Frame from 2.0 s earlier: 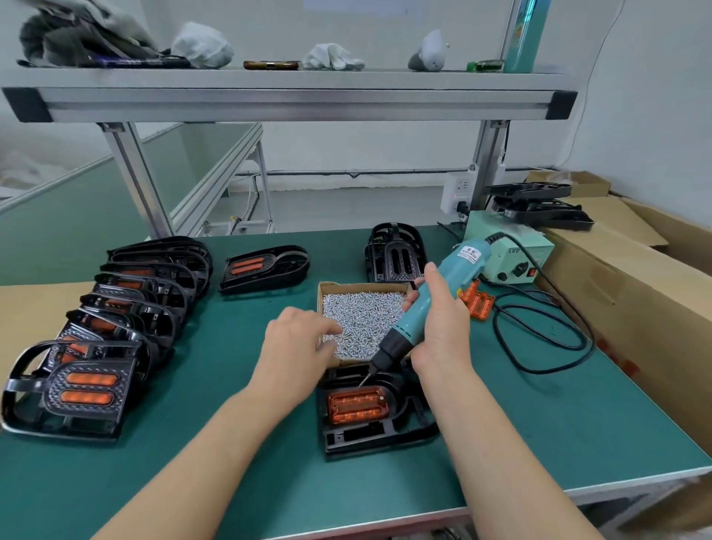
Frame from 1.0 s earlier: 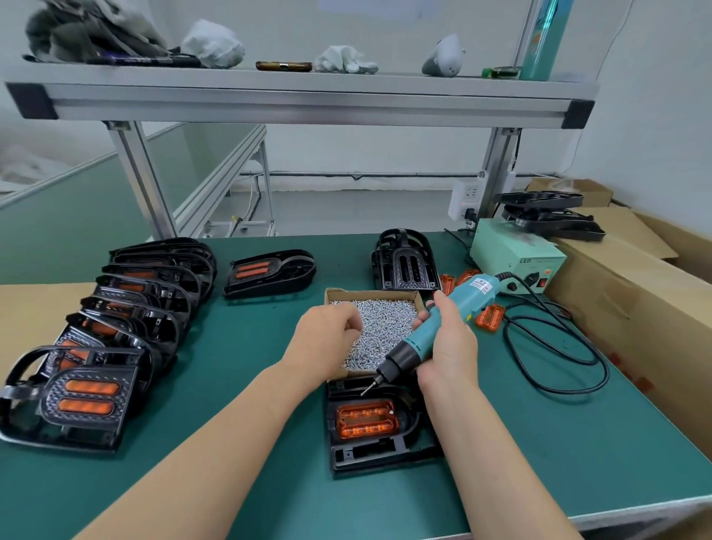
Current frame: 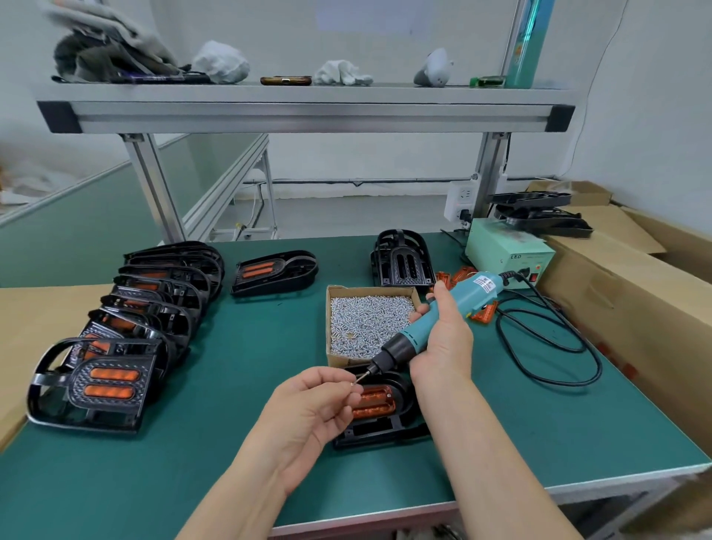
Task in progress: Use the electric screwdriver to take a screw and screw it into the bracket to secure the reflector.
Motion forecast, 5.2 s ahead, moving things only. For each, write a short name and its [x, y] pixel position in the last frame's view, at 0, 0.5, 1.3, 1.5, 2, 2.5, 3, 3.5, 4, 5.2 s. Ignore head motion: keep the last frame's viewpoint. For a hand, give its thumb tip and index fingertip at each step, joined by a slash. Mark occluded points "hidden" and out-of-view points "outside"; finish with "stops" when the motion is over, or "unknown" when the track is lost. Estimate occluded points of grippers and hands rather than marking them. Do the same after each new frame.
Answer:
teal electric screwdriver: [437, 320] [438, 325] [433, 328] [432, 330] [436, 328] [441, 324] [423, 295] [402, 295] [358, 292] [377, 296]
small silver screw: [356, 382] [352, 382] [350, 387] [349, 388] [344, 391] [339, 393] hidden hidden hidden hidden
left hand: [355, 391]/[353, 380] [352, 392]/[353, 386] [344, 392]/[357, 377] [343, 392]/[352, 380] [339, 394]/[354, 369] [358, 404]/[350, 359] [373, 442]/[340, 367] [372, 434]/[347, 395] [373, 434]/[350, 397] [376, 439]/[350, 400]
right hand: [430, 282]/[429, 294] [429, 291]/[431, 301] [424, 296]/[428, 307] [421, 300]/[423, 310] [427, 298]/[428, 308] [429, 294]/[431, 305] [395, 276]/[402, 287] [370, 283]/[381, 295] [326, 286]/[340, 297] [346, 292]/[359, 305]

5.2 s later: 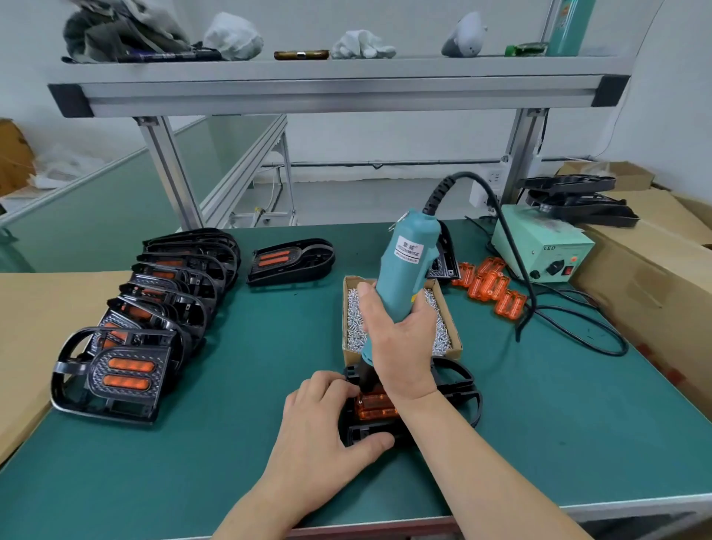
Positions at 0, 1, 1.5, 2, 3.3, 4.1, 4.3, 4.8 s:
teal electric screwdriver: [396, 289] [416, 300] stops
black bracket with orange reflector: [400, 405] [392, 405] [398, 402] [400, 403] [364, 364] [354, 345] [362, 333] [355, 327]
left hand: [391, 439]/[365, 395] [387, 441]/[362, 390] [389, 438]/[365, 389] [390, 457]/[374, 385] [330, 391]/[324, 379] [302, 379]/[294, 346] [312, 372]/[302, 363] [330, 359]/[337, 378]
right hand: [362, 284]/[376, 299] [434, 278]/[421, 289] [407, 296]/[412, 299] [425, 315]/[422, 321] [438, 331]/[407, 326] [414, 329]/[408, 352] [428, 327]/[423, 352] [422, 327]/[412, 353]

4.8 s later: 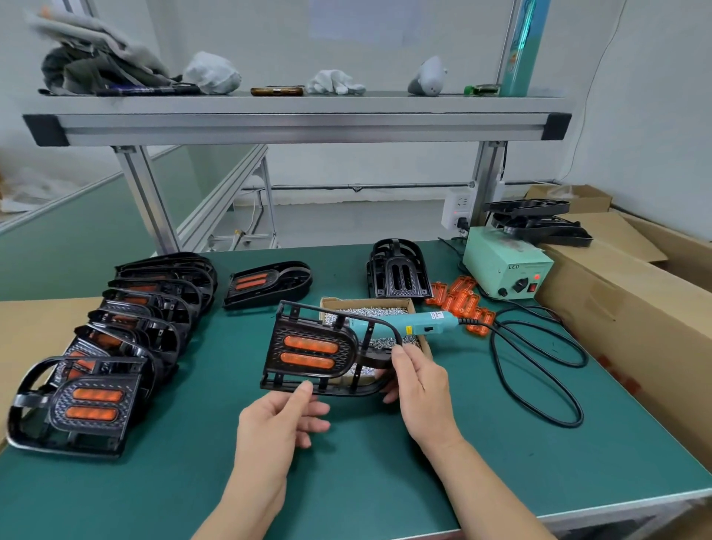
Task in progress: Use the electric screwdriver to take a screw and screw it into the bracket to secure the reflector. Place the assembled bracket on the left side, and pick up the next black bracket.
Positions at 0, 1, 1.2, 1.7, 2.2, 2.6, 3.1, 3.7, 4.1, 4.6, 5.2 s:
black bracket with orange reflector: [332, 350] [254, 280] [259, 281] [261, 295] [261, 298] [253, 295] stops
left hand: [307, 383]/[315, 402] [238, 304]/[247, 312] [244, 308]/[252, 313] [248, 324]/[253, 322] [251, 326]/[252, 327] [246, 321]/[251, 323] [256, 314]/[268, 325] [250, 340]/[259, 338] [257, 361]/[272, 352] [260, 361]/[275, 354] [263, 361]/[277, 355]
right hand: [397, 347]/[388, 373] [377, 357]/[363, 377] [378, 357]/[364, 377] [378, 354]/[365, 376] [378, 358]/[365, 381] [376, 358]/[366, 381] [377, 355]/[366, 378] [378, 359]/[365, 378] [379, 357]/[366, 378] [401, 325]/[383, 338] [436, 289]/[439, 288]

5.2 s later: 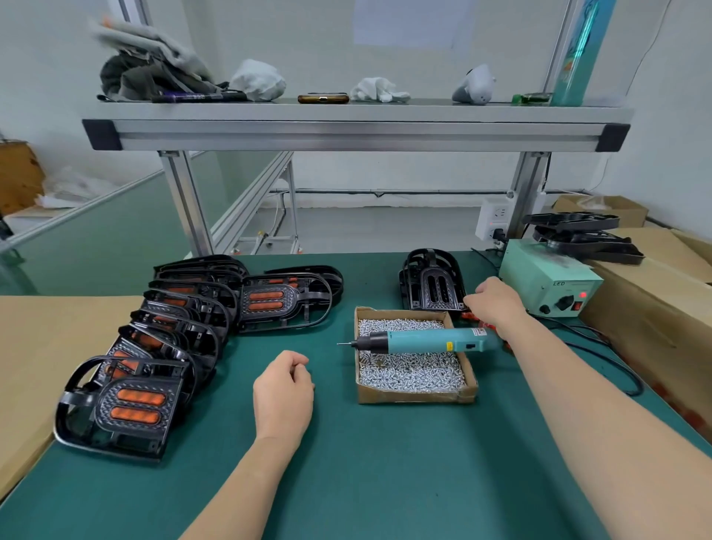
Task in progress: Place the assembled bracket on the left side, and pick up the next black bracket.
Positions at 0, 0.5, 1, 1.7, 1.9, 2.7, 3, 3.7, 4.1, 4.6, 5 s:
black plastic bracket: [432, 279] [431, 280] [432, 281] [426, 260] [418, 269] [396, 311] [398, 320] [425, 425] [415, 444] [428, 445] [430, 444]
left hand: [296, 370]/[311, 365] [296, 370]/[311, 365] [295, 370]/[310, 365] [307, 359]/[312, 366] [308, 354]/[314, 370] [361, 345]/[362, 331] [365, 353]/[363, 340] [366, 444]/[385, 426] [407, 493]/[388, 457] [419, 476]/[397, 445] [419, 476]/[396, 443]
right hand: [472, 303]/[476, 302] [467, 308]/[471, 310] [466, 294]/[466, 299] [452, 304]/[452, 292] [431, 326]/[427, 314] [406, 371]/[404, 351] [408, 364]/[405, 351] [463, 371]/[443, 366] [455, 401]/[434, 379] [469, 365]/[468, 373] [510, 331]/[506, 327]

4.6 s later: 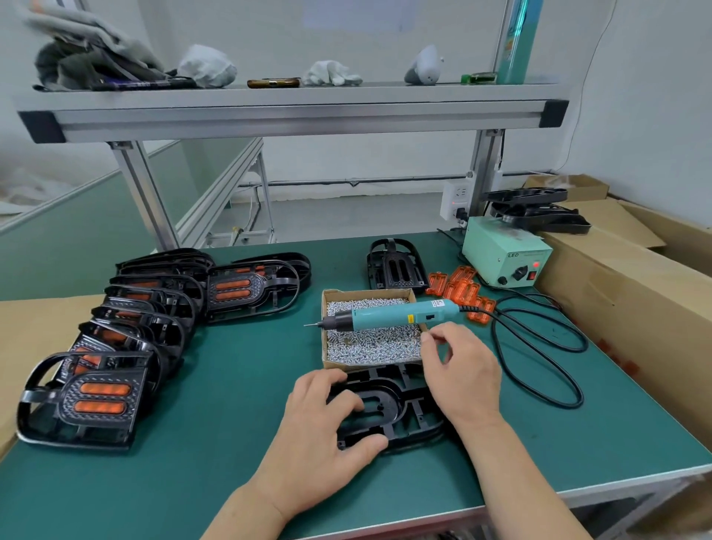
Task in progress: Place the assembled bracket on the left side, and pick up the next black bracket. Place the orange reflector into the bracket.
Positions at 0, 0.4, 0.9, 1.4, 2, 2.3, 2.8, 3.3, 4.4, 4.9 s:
black plastic bracket: [386, 407] [388, 407] [389, 407] [389, 407] [388, 407] [388, 408] [374, 420] stops
orange reflector: hidden hidden hidden hidden [466, 277] [423, 290] [371, 353] [357, 375] [356, 384] [360, 400]
left hand: [381, 437]/[363, 413] [381, 437]/[362, 411] [377, 426]/[361, 410] [376, 424]/[362, 410] [373, 421]/[361, 403] [366, 410]/[355, 384] [346, 393]/[325, 340] [344, 391]/[332, 359] [344, 399]/[335, 374] [318, 391]/[324, 383]
right hand: [428, 334]/[428, 342] [467, 300]/[463, 297] [487, 309]/[478, 310] [482, 310]/[474, 311] [482, 276]/[481, 281] [438, 297]/[438, 285] [388, 353]/[384, 328] [375, 372]/[370, 349] [378, 383]/[377, 381] [375, 389]/[378, 389]

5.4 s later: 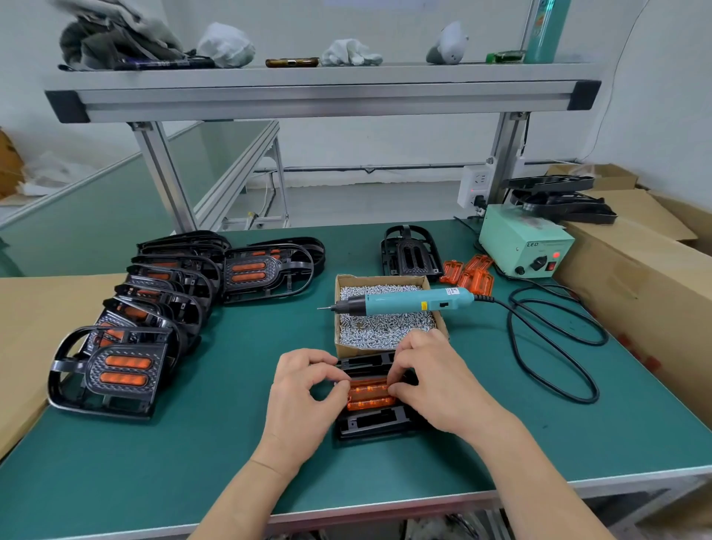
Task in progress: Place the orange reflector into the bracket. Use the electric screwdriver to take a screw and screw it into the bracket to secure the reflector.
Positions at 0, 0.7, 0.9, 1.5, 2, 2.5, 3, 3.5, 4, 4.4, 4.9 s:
teal electric screwdriver: [403, 302] [403, 302] [403, 302] [412, 289] [438, 293] [427, 291] [432, 295] [435, 306] [440, 303] [448, 303] [474, 286]
orange reflector: [370, 393] [380, 393] [383, 392] [381, 391] [373, 391] [373, 391] [373, 391] [373, 391] [373, 391] [373, 391] [385, 391]
small silver screw: hidden hidden hidden hidden hidden hidden [367, 343] [363, 360] [360, 363] [367, 373] hidden
left hand: [345, 383]/[351, 386] [380, 399]/[380, 398] [378, 398]/[382, 396] [371, 394]/[378, 388] [374, 321]/[384, 306] [377, 316]/[380, 318] [368, 352]/[373, 357] [360, 369]/[363, 370] [354, 370]/[362, 374] [361, 378]/[363, 379] [383, 399]/[387, 396]
right hand: [383, 381]/[386, 382] [409, 311]/[412, 313] [410, 297]/[403, 310] [422, 263]/[405, 277] [439, 256]/[431, 267] [424, 255]/[421, 269] [431, 256]/[431, 269] [433, 267]/[433, 281] [433, 265]/[435, 278] [439, 271]/[439, 279] [451, 258]/[457, 275]

